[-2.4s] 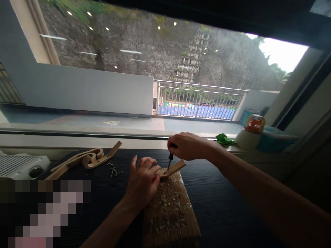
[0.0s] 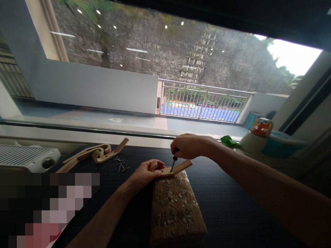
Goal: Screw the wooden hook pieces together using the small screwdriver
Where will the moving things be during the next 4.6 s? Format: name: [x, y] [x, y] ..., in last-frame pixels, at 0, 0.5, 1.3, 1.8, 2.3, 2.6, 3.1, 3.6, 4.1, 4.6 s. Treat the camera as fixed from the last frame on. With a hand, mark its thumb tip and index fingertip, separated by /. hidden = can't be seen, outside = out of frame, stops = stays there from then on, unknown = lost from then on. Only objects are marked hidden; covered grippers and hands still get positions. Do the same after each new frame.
left hand: [163, 174]/[164, 167] [164, 173]/[164, 167] [164, 173]/[164, 167] [164, 171]/[168, 168] [167, 181]/[174, 175] stops
right hand: [179, 155]/[175, 157] [178, 154]/[174, 151] [178, 152]/[175, 153] [178, 154]/[173, 152] [176, 154]/[175, 155] [177, 153]/[174, 154] [177, 155]/[174, 150] [174, 152]/[174, 154] [177, 151]/[173, 154] [177, 153]/[172, 151]

